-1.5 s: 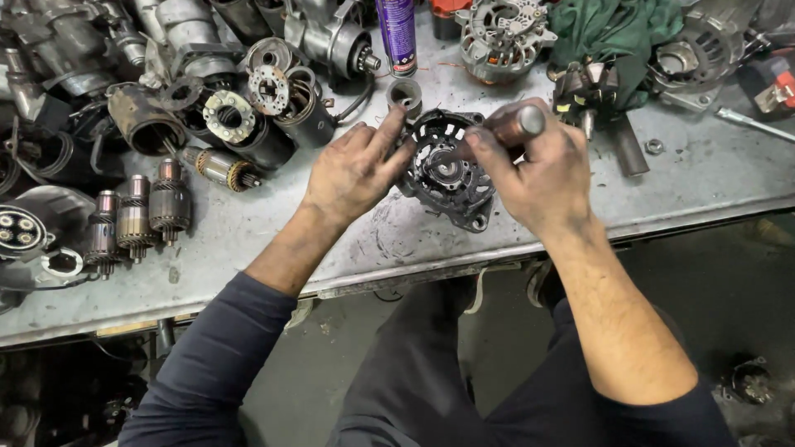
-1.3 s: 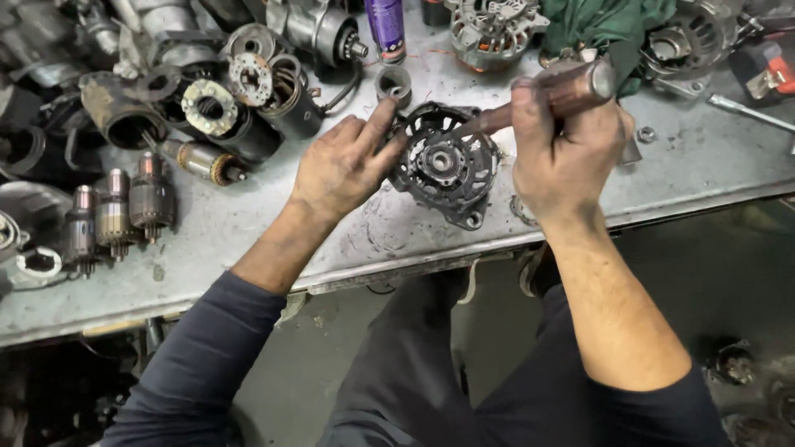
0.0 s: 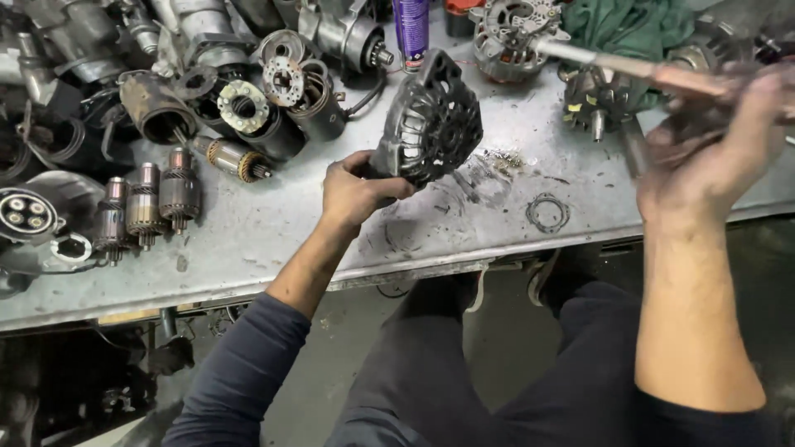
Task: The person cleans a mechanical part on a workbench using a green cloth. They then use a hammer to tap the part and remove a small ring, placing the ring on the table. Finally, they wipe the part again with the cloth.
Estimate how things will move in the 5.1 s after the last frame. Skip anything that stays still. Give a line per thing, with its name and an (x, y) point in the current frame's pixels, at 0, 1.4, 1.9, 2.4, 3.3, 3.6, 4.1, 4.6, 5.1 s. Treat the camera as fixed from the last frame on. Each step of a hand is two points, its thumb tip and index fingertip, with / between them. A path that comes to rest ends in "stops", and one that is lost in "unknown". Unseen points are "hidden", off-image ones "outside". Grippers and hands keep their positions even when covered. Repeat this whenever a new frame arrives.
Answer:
black alternator housing: (429, 122) (362, 154) (428, 209) (475, 220) (489, 231) (503, 209) (514, 204) (508, 191) (508, 191)
red-handled screwdriver: (658, 75) (546, 154) (579, 188) (590, 192) (594, 192) (667, 167) (786, 188) (701, 185) (666, 135)
left hand: (406, 187)/(394, 163) (350, 223)/(324, 192) (394, 257)/(379, 210) (445, 264)/(454, 213) (482, 283)/(501, 252) (523, 278)/(548, 243) (533, 290)/(563, 243) (385, 306)/(382, 275) (446, 243)/(446, 223)
right hand: (747, 95)/(698, 96) (528, 162)/(537, 143) (560, 217)/(583, 186) (569, 204)/(596, 184) (579, 208)/(587, 153) (634, 181)/(650, 158) outside/(789, 186) (657, 199)/(713, 188) (638, 62)/(680, 43)

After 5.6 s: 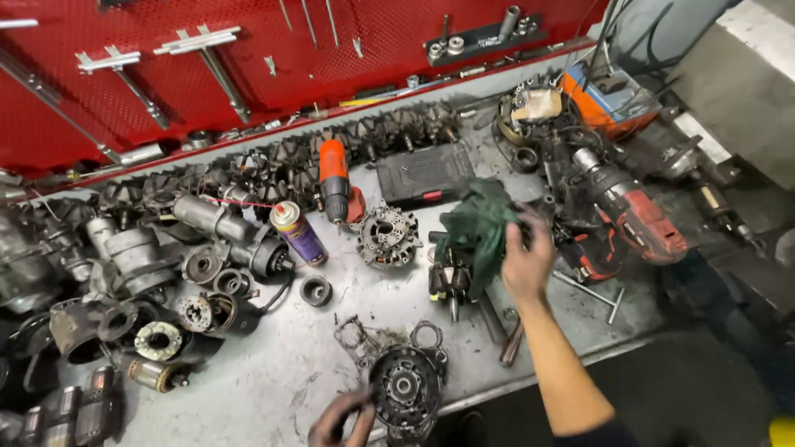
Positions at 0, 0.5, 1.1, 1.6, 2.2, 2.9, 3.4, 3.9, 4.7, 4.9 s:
black alternator housing: (405, 387) (405, 387) (405, 387) (405, 387) (405, 387) (402, 407) (458, 430) (448, 397) (435, 369) (435, 369)
green cloth: (479, 227) (497, 269) (480, 253) (504, 232) (505, 239) stops
left hand: (370, 403)/(367, 388) (463, 271)/(480, 272) (441, 282)/(453, 285) (369, 438)/(365, 443) outside/(321, 439) (351, 401)/(350, 394) (367, 407)/(369, 409) (353, 423)/(354, 427) (355, 416)/(353, 421) (363, 409)/(362, 408)
right hand: (507, 228)/(511, 219) (474, 300)/(481, 287) (501, 233)/(507, 231) (518, 204)/(531, 189) (439, 425)/(435, 431) outside outside outside/(460, 446) (485, 405)/(512, 393) (504, 275)/(540, 258)

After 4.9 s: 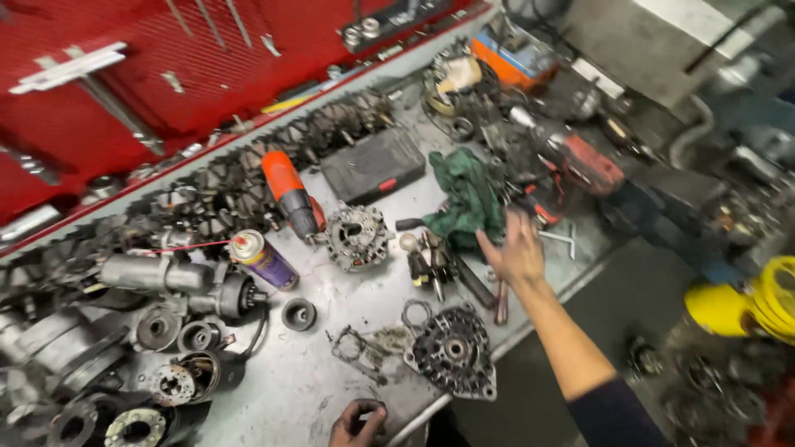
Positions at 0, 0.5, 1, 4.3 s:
green cloth: (467, 199) (456, 187) (320, 411) outside
left hand: (382, 412)/(379, 411) (394, 420)/(378, 370) (279, 424)/(312, 382) (65, 341)/(39, 345)
right hand: (480, 237)/(506, 211) (475, 185)/(472, 182) (250, 440)/(252, 429) unknown

